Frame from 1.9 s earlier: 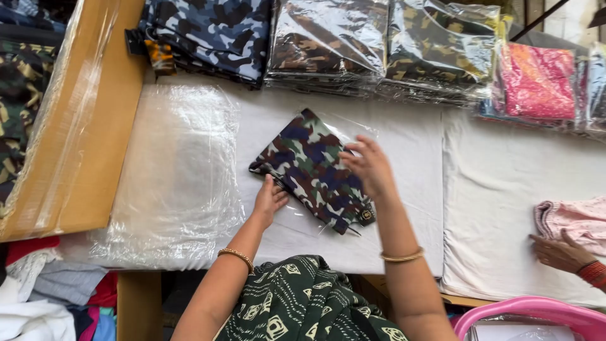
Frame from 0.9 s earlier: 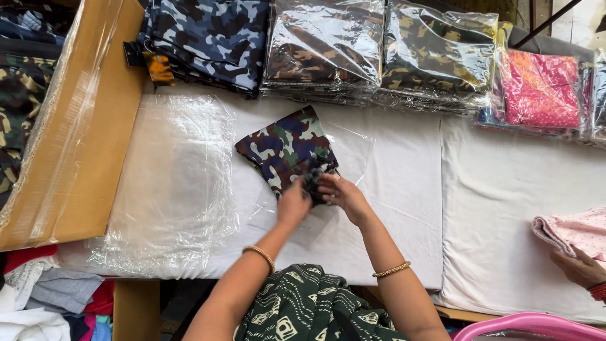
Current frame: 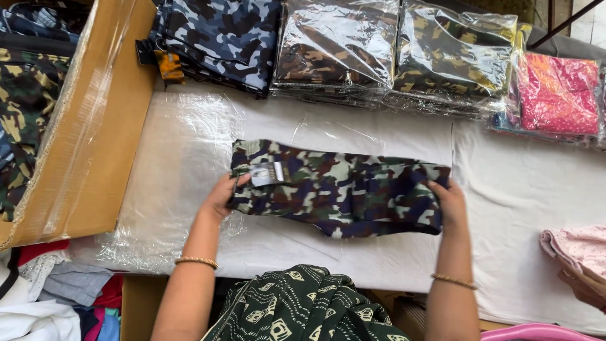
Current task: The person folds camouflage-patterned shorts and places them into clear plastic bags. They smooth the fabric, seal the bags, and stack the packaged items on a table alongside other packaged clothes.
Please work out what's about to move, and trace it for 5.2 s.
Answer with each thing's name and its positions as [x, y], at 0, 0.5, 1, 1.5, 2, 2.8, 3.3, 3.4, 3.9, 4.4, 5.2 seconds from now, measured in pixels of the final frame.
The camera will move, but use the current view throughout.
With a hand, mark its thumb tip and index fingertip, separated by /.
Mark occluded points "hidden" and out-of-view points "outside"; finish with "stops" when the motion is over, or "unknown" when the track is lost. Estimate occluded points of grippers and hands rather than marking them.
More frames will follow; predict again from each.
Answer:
navy, green and brown camouflage shorts: [339, 191] [326, 193] [323, 194] [326, 193] [326, 190] [292, 188] [326, 165] [326, 168] [323, 167] [331, 169] [322, 178]
left hand: [250, 175]/[254, 170] [247, 180]/[224, 160] [232, 180]/[227, 162] [244, 181]/[223, 156] [238, 186]/[224, 175] [252, 182]/[232, 171] [252, 210]/[251, 185] [252, 218]/[253, 193] [279, 185]/[282, 190] [288, 185]/[286, 152] [289, 206]/[286, 198]
right hand: [430, 183]/[429, 175] [330, 203]/[350, 189] [319, 197]/[322, 191] [412, 194]/[421, 189] [401, 192]/[405, 186] [323, 186]/[338, 177] [335, 181]/[338, 167] [306, 202]/[308, 187] [295, 203]/[295, 198] [341, 202]/[354, 202] [319, 218]/[329, 196]

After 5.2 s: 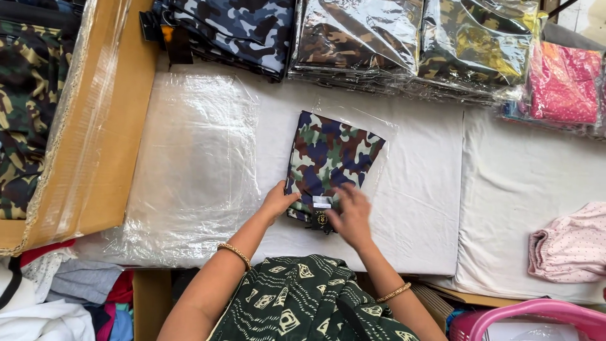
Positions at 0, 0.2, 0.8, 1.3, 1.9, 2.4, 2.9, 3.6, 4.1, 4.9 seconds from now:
navy, green and brown camouflage shorts: [331, 166] [332, 167] [336, 160] [333, 150] [341, 149] [340, 154] [336, 151] [326, 139] [379, 165] [349, 222]
clear plastic bag: [338, 163] [338, 163] [338, 163] [338, 163] [338, 163] [338, 163] [338, 163] [328, 171] [325, 146] [344, 146]
left hand: [299, 194]/[294, 186] [300, 198]/[292, 187] [311, 169]/[300, 149] [319, 149]/[320, 139] [302, 186]/[301, 183] [320, 189]/[311, 179] [331, 189]/[311, 181] [340, 221]/[338, 190] [323, 199]/[333, 176] [338, 185]/[344, 174]
right hand: [331, 207]/[342, 185] [316, 224]/[321, 194] [332, 235]/[331, 230] [332, 170]/[340, 154] [363, 205]/[352, 213] [359, 188]/[355, 180] [350, 178]/[379, 154] [324, 172]/[338, 152] [386, 181]/[390, 173] [370, 233]/[364, 224]

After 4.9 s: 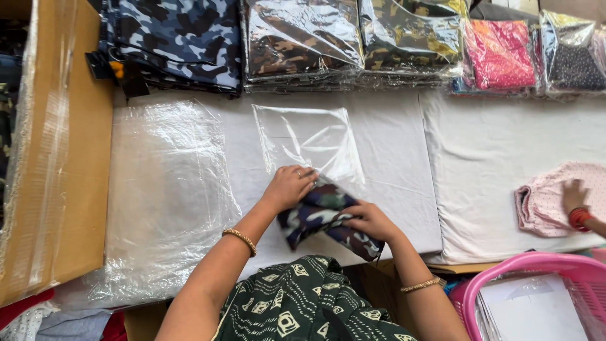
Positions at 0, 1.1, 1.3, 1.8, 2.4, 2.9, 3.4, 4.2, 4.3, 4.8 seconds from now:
navy, green and brown camouflage shorts: [328, 218] [318, 173] [318, 158] [309, 155] [306, 163] [308, 174] [303, 166] [297, 158] [297, 159] [294, 163]
clear plastic bag: [308, 147] [309, 153] [314, 161] [305, 169] [304, 173] [303, 177] [292, 167] [283, 156] [283, 156] [283, 163]
left hand: [310, 184]/[315, 174] [339, 206]/[343, 189] [343, 212]/[349, 195] [340, 218]/[347, 199] [322, 228]/[327, 202] [296, 208]/[287, 201] [293, 217]/[294, 222] [296, 214]/[280, 203] [294, 213]/[281, 205] [281, 192]/[275, 192]
right hand: [349, 225]/[342, 217] [328, 202]/[330, 197] [323, 194]/[329, 184] [327, 179]/[324, 172] [330, 193]/[333, 169] [291, 169]/[289, 149] [256, 161]/[265, 155] [252, 152]/[248, 141] [255, 151]/[247, 139] [276, 178]/[273, 156]

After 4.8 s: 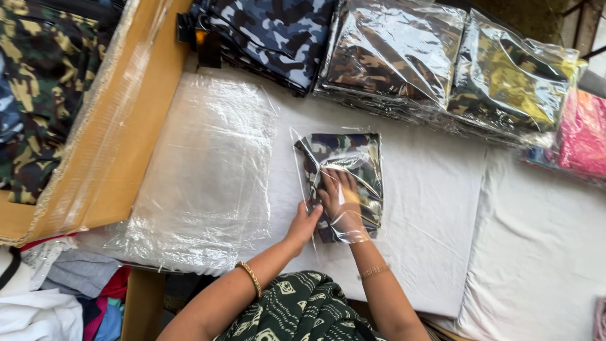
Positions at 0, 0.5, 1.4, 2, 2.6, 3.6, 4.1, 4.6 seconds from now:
left hand: [320, 207]/[313, 202] [321, 251]/[308, 224] [318, 248]/[306, 230] [324, 245]/[325, 241] [322, 247]/[322, 241] [319, 247]/[314, 229] [300, 142]/[295, 142] [300, 137]/[297, 133]
right hand: [321, 191]/[324, 169] [327, 238]/[327, 213] [323, 237]/[320, 213] [300, 162]/[299, 144] [304, 156]/[305, 145] [300, 161]/[299, 142] [304, 172]/[302, 152] [338, 190]/[344, 169]

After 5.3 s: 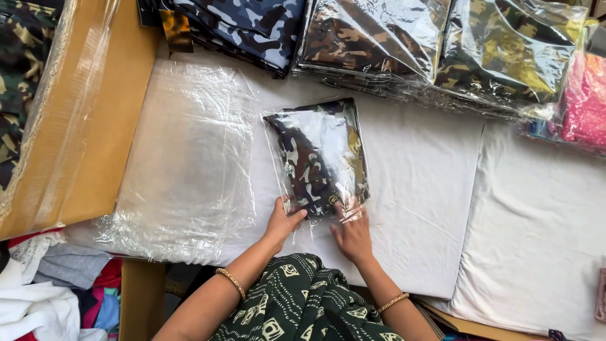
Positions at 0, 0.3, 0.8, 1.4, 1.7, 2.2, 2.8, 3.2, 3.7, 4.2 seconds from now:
navy, green and brown camouflage shorts: [318, 157] [318, 164] [320, 164] [320, 164] [318, 166] [317, 160] [317, 159] [320, 156] [318, 163] [326, 173]
clear plastic bag: [317, 163] [314, 169] [314, 164] [321, 168] [317, 164] [318, 160] [317, 159] [319, 157] [317, 163] [326, 172]
left hand: [305, 212]/[293, 199] [306, 216]/[291, 203] [260, 221]/[291, 217] [276, 212]/[276, 214] [272, 199]/[271, 204] [276, 188]/[273, 188] [276, 187]/[273, 188] [308, 218]/[315, 191] [294, 199]/[303, 187] [302, 189]/[303, 172]
right hand: [332, 223]/[341, 201] [324, 222]/[334, 198] [359, 231]/[347, 217] [354, 223]/[344, 214] [350, 203]/[351, 207] [348, 196]/[352, 201] [318, 209]/[317, 187] [323, 209]/[325, 186] [329, 219]/[327, 201] [353, 201]/[359, 188]

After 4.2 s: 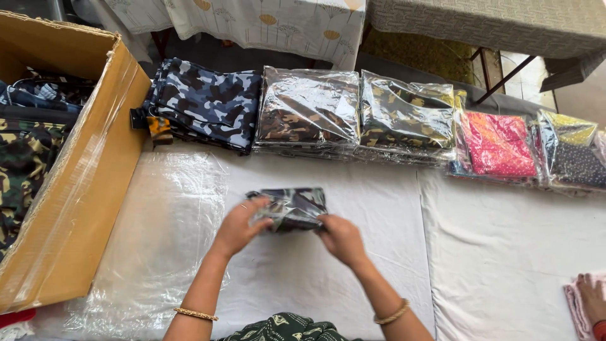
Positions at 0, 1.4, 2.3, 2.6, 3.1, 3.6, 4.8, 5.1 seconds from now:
navy, green and brown camouflage shorts: [289, 208] [406, 118] stops
clear plastic bag: [289, 208] [407, 115] stops
clear plastic bag: hidden hidden hidden hidden hidden hidden [265, 249] [306, 238]
left hand: [271, 227]/[270, 213] [287, 260]/[277, 216] [403, 102]/[400, 82] [398, 109]/[389, 91] [343, 144]/[335, 112] [292, 193]/[295, 167] [269, 284]/[274, 259] [250, 260]/[240, 235]
right hand: [317, 230]/[319, 218] [446, 128]/[447, 131] [420, 101]/[430, 88] [415, 106]/[425, 92] [424, 106]/[435, 92] [298, 262]/[294, 240] [296, 244]/[300, 237] [331, 254]/[326, 252]

